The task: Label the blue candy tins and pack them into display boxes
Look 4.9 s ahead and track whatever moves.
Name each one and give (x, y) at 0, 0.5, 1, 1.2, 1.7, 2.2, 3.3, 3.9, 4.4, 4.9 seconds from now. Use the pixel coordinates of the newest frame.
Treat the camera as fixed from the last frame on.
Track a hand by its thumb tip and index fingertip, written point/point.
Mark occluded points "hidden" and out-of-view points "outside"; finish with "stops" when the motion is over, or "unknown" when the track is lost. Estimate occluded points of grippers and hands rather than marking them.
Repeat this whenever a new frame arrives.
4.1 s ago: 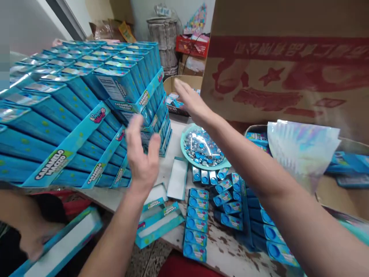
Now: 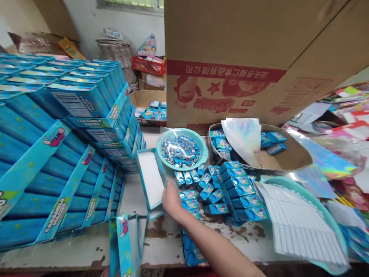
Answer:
holographic label sheet: (300, 227) (300, 227) (300, 227) (300, 227) (290, 222) (303, 228) (306, 228) stops
empty blue display tray: (155, 209) (186, 151) stops
empty blue display tray: (151, 177) (193, 145) hidden hidden hidden hidden hidden hidden hidden hidden
small holographic label: hidden hidden hidden hidden hidden hidden (341, 221) (206, 265) (199, 257) (198, 259)
right hand: (168, 189)/(165, 182) (203, 192)/(201, 181) (257, 240)/(250, 233) (293, 237)/(284, 228) (307, 190)/(299, 185) (285, 193)/(276, 184) (344, 219)/(336, 219) (210, 261)/(206, 261) (203, 255)/(207, 254) (207, 253)/(209, 252)

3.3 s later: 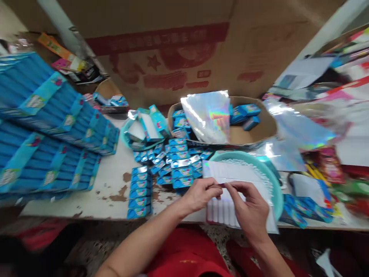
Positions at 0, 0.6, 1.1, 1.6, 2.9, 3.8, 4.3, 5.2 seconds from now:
small holographic label: (222, 185) (128, 217) (133, 213) (133, 215) hidden hidden hidden (135, 212)
small holographic label: hidden hidden hidden hidden (210, 165) (147, 201) (120, 209) (136, 203)
left hand: (220, 186)/(221, 186) (122, 217)/(122, 228) (126, 212)/(125, 223) (132, 222)/(134, 215) unknown
right hand: (227, 184)/(228, 185) (132, 215)/(134, 216) (136, 212)/(142, 212) (139, 211)/(142, 210) (211, 169)/(209, 169) (155, 198)/(157, 201) (127, 202)/(133, 199) (143, 200)/(145, 200)

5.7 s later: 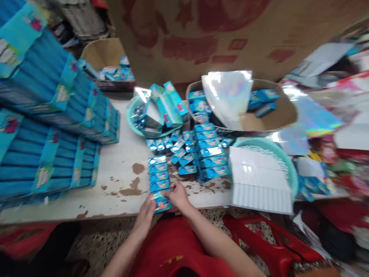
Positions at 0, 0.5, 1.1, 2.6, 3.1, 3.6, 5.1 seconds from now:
holographic label sheet: (259, 180) (262, 178) (283, 198) (230, 225) (240, 228) (247, 225) (241, 219)
left hand: (156, 198)/(156, 193) (214, 211)/(211, 207) (244, 179)/(259, 193) (259, 221)/(251, 209) (257, 210)/(253, 216) (264, 217)/(258, 219) (235, 213)/(224, 221)
right hand: (162, 192)/(168, 189) (277, 202)/(266, 205) (310, 223)/(298, 230) (270, 228)/(264, 230) (273, 221)/(265, 211) (280, 221)/(269, 208) (266, 210)/(265, 216)

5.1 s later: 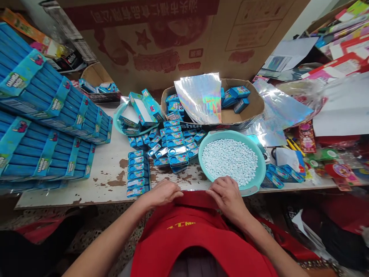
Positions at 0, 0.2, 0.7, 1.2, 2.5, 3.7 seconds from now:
holographic label sheet: (191, 199) (189, 196) (187, 193) (178, 202) (168, 195) (175, 191)
left hand: (184, 193)/(175, 201) (183, 194)/(174, 201) (178, 190)/(179, 187) (166, 190)/(169, 188) (147, 187)/(148, 183) (190, 181)/(190, 185)
right hand: (208, 189)/(210, 195) (203, 188)/(200, 184) (194, 185)/(194, 189) (185, 192)/(183, 190) (170, 189)/(172, 191) (197, 187)/(196, 178)

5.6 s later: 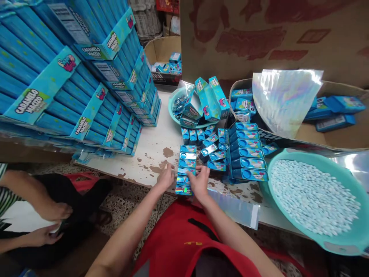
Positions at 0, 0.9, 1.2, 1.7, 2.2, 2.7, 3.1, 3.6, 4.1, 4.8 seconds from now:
holographic label sheet: (226, 208) (226, 200) (231, 202) (237, 206) (237, 206) (237, 206) (237, 206) (237, 206) (237, 206) (227, 196)
small holographic label: hidden (262, 209) (246, 202) (252, 204) (190, 178) (184, 171) (182, 169) (181, 161) (186, 164) (188, 161)
left hand: (177, 170)/(177, 169) (250, 198)/(246, 202) (251, 196)/(247, 200) (262, 213)/(256, 209) (191, 177)/(186, 180) (182, 169)/(178, 174) (177, 169)/(177, 170) (176, 161)/(175, 162) unknown
right hand: (191, 170)/(194, 169) (266, 217)/(268, 207) (255, 211)/(255, 200) (269, 212)/(264, 211) (194, 176)/(195, 180) (189, 167)/(188, 171) (187, 169)/(186, 174) (190, 163)/(187, 165) (193, 161)/(193, 160) (255, 208)/(257, 198)

